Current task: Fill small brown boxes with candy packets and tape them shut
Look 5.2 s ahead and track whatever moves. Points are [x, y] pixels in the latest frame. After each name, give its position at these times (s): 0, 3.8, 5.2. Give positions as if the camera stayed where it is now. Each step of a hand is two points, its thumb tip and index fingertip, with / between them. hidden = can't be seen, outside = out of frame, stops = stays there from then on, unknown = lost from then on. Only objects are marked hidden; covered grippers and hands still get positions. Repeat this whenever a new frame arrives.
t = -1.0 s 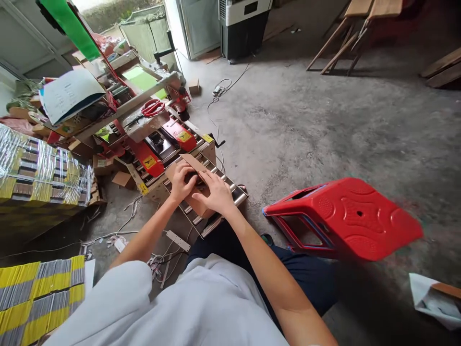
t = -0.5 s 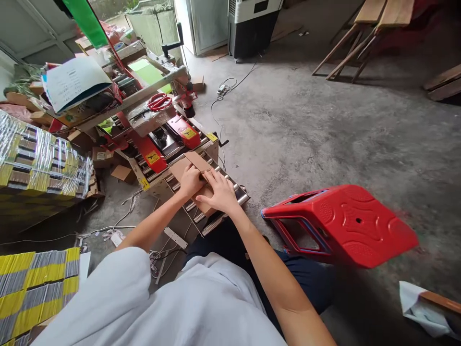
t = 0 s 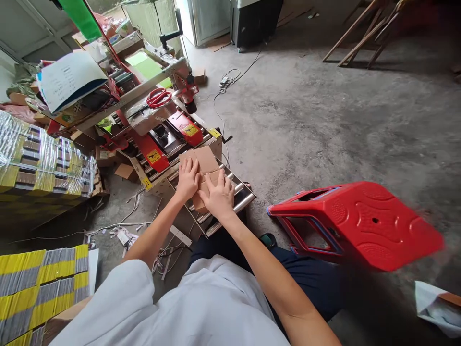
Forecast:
small brown candy box: hidden [207, 178] [217, 177]
left hand: [200, 176]/[199, 163] [187, 166]/[183, 163] [213, 154]/[208, 159]
right hand: [200, 192]/[206, 176] [226, 203]/[226, 205] [206, 184]/[216, 169]

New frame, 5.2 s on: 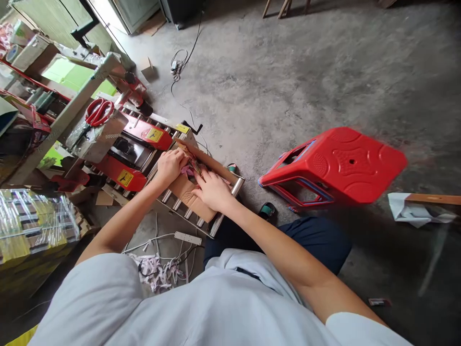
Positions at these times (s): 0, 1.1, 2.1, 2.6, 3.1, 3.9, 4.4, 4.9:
left hand: [186, 159]/[182, 165] [197, 171]/[200, 161] [229, 221]/[218, 182] unknown
right hand: [190, 194]/[194, 174] [197, 188]/[196, 185] [228, 188]/[224, 173] [291, 213]/[288, 207] unknown

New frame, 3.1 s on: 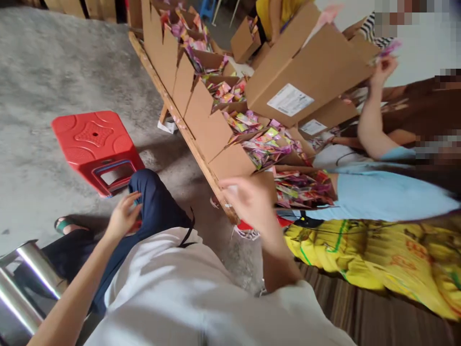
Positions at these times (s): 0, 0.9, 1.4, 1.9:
small brown candy box: [295, 192] [342, 272] hidden hidden
left hand: [141, 206]/[141, 197] [246, 205]/[264, 220] unknown

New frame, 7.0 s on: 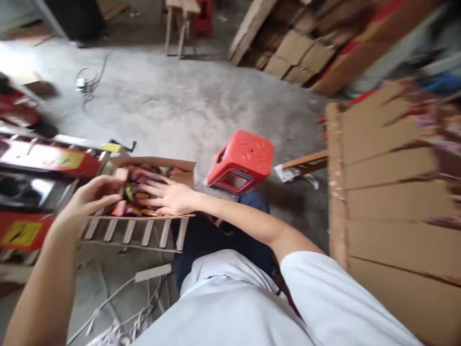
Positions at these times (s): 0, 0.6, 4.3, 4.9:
small brown candy box: hidden hidden [125, 204] [140, 200]
left hand: [126, 196]/[128, 183] [133, 189]/[126, 183] [53, 203]/[57, 188] [106, 167]/[110, 177]
right hand: [156, 211]/[141, 200] [169, 162]/[151, 164] [167, 219]/[161, 209] [131, 214]/[124, 196]

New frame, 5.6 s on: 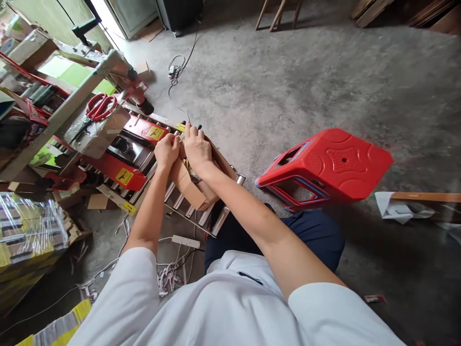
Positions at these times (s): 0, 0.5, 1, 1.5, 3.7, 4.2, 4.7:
left hand: [177, 138]/[177, 140] [180, 137]/[180, 141] [169, 134]/[172, 133] [207, 170]/[205, 155] outside unknown
right hand: [189, 137]/[185, 123] [192, 162]/[193, 165] [184, 192]/[197, 158] [212, 198]/[207, 169] unknown

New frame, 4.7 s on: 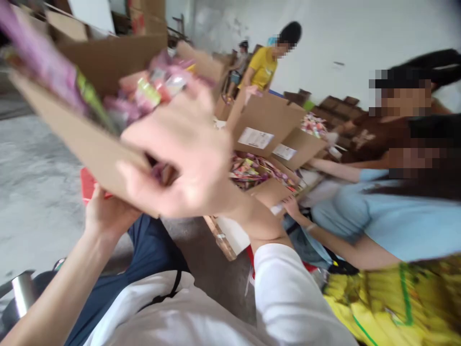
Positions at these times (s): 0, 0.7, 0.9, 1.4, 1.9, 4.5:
small brown candy box: [115, 120] outside outside outside outside hidden
left hand: [112, 173]/[133, 172] outside unknown
right hand: [119, 165]/[105, 146] outside outside outside outside [275, 108]/[281, 105]

